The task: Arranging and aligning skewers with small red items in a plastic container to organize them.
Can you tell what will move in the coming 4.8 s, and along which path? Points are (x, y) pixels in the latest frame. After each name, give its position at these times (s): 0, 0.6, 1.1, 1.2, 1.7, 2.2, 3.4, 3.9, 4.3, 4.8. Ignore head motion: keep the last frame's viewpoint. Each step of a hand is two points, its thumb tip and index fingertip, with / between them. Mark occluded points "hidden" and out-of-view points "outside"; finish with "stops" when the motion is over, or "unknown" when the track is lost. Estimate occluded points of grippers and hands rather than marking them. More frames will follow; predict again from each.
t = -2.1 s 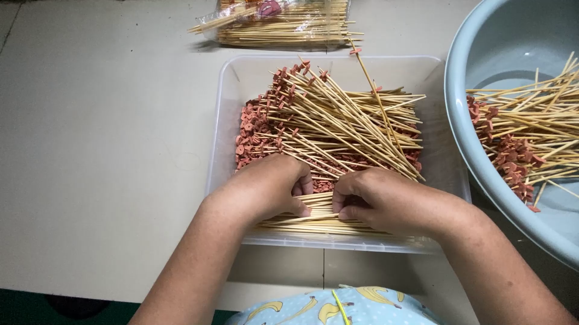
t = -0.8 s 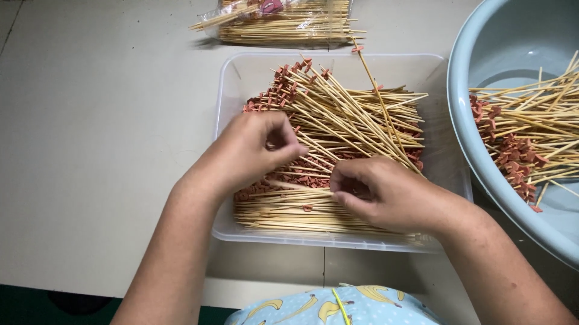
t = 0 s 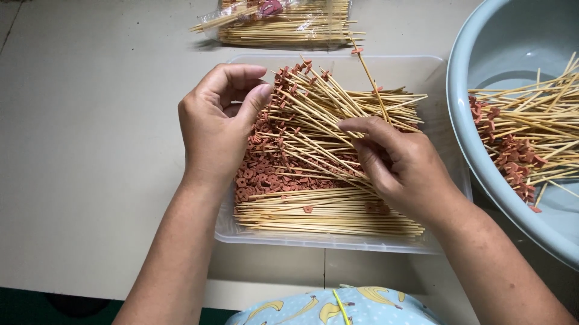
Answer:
bamboo skewer: (337, 129) (337, 129) (336, 131) (336, 131) (337, 131) (341, 135) (348, 134) (347, 121) (347, 106) hidden
left hand: (270, 87)/(264, 74) (272, 91)/(271, 77) (277, 95)/(274, 78) (277, 96)/(276, 79) (280, 99)/(277, 82) (291, 109)/(289, 95) (287, 105)/(288, 92) (279, 99)/(284, 88) (270, 94)/(275, 84) (278, 101)/(281, 83)
right hand: (363, 149)/(339, 128) (361, 148)/(338, 128) (360, 151)/(337, 130) (359, 151)/(338, 130) (359, 150)/(336, 129) (358, 151)/(338, 133) (372, 138)/(355, 136) (362, 135)/(351, 125) (365, 140)/(352, 115) (361, 146)/(351, 115)

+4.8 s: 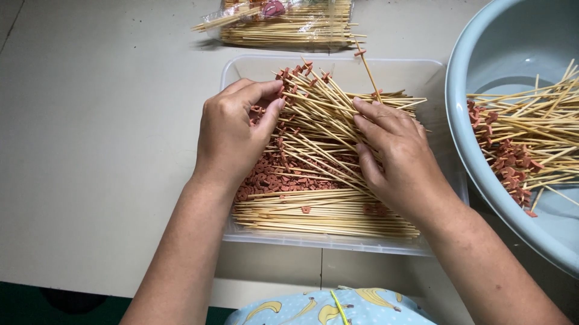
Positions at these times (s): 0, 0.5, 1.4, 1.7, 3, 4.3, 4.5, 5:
bamboo skewer: hidden hidden hidden hidden hidden hidden (338, 185) (336, 159)
left hand: (280, 102)/(283, 84) (282, 105)/(282, 83) (289, 185)/(290, 177) (280, 171)/(281, 170) (267, 167)/(266, 165) (278, 156)/(283, 158) (283, 127)/(290, 124) (279, 125)/(287, 118)
right hand: (362, 148)/(352, 117) (360, 146)/(347, 117) (338, 227)/(338, 218) (342, 226)/(335, 217) (342, 218)/(335, 210) (339, 207)/(334, 203) (340, 193)/(336, 187) (349, 166)/(337, 154)

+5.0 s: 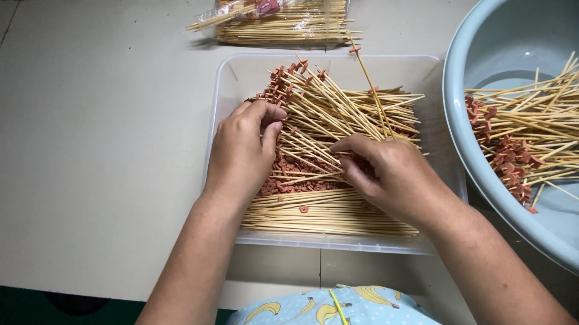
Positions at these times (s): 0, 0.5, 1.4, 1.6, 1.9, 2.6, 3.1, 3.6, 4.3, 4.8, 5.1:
bamboo skewer: (333, 157) (332, 148) (330, 157) (329, 157) (329, 157) (328, 154) (328, 152) (329, 150) (334, 134) (344, 118) (351, 115)
left hand: (275, 124)/(283, 117) (267, 122)/(278, 116) (267, 121)/(270, 105) (266, 120)/(271, 104) (264, 120)/(269, 103) (270, 121)/(273, 102) (272, 123)/(276, 98) (270, 115)/(274, 95) (265, 105)/(272, 85) (250, 99)/(261, 82) (252, 101)/(261, 85)
right hand: (346, 165)/(334, 153) (350, 164)/(329, 146) (346, 169)/(326, 152) (346, 169)/(326, 153) (346, 168)/(326, 152) (347, 168)/(327, 152) (346, 164)/(325, 148) (347, 161)/(326, 144) (355, 149)/(333, 126) (376, 128)/(359, 113) (387, 123)/(367, 111)

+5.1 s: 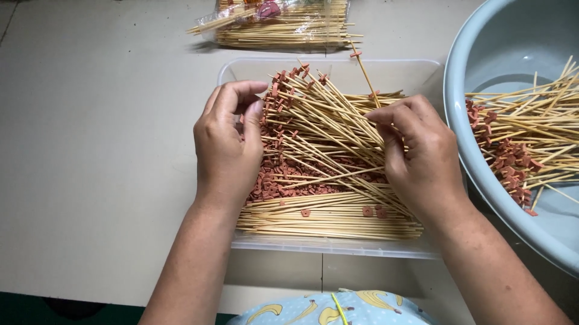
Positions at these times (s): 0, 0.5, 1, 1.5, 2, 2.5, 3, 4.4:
left hand: (254, 106)/(263, 90) (286, 122)/(294, 115) (301, 187)/(299, 183) (293, 178)/(287, 169) (281, 174)/(287, 174) (292, 177)/(283, 178) (279, 195)/(277, 185) (273, 192)/(278, 198)
right hand: (388, 128)/(369, 115) (396, 137)/(373, 126) (355, 144)/(355, 126) (341, 230)/(336, 221) (348, 225)/(346, 229) (339, 211)/(342, 215) (340, 223)/(333, 219) (341, 228)/(336, 219)

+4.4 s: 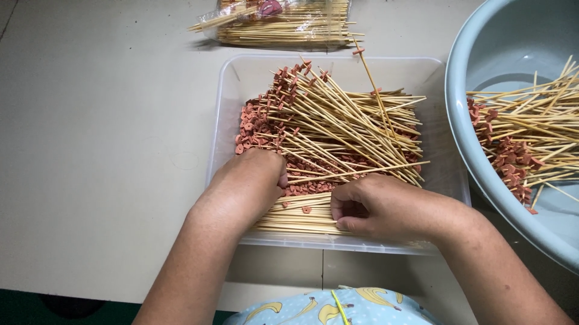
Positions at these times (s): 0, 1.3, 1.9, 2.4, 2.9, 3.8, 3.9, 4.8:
bamboo skewer: hidden hidden (344, 112) (327, 138) (327, 138) (335, 138) (336, 138) (351, 118)
left hand: (274, 189)/(279, 195) (263, 142)/(272, 142) (259, 104)/(273, 93) (261, 103)/(259, 91) (267, 108)/(269, 88) (291, 125)/(287, 85) (289, 123)/(285, 87) (268, 112)/(262, 77)
right hand: (342, 225)/(336, 217) (339, 214)/(333, 212) (365, 138)/(344, 115) (351, 160)/(323, 135) (354, 161)/(321, 135) (355, 158)/(327, 130) (355, 158)/(330, 131) (380, 128)/(372, 123)

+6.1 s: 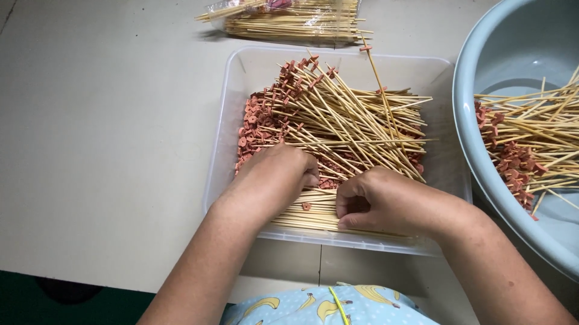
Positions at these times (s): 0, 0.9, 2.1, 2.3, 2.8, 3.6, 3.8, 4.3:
left hand: (314, 183)/(302, 192) (296, 170)/(294, 171) (271, 164)/(273, 165) (264, 166)/(271, 167) (262, 164)/(270, 166) (259, 164)/(269, 171) (263, 158)/(273, 160) (299, 133)/(310, 125)
right hand: (347, 224)/(347, 227) (343, 219)/(335, 214) (340, 213)/(341, 212) (342, 213)/(342, 212) (343, 214)/(341, 213) (345, 215)/(343, 213) (344, 215)/(341, 212) (345, 182)/(340, 174)

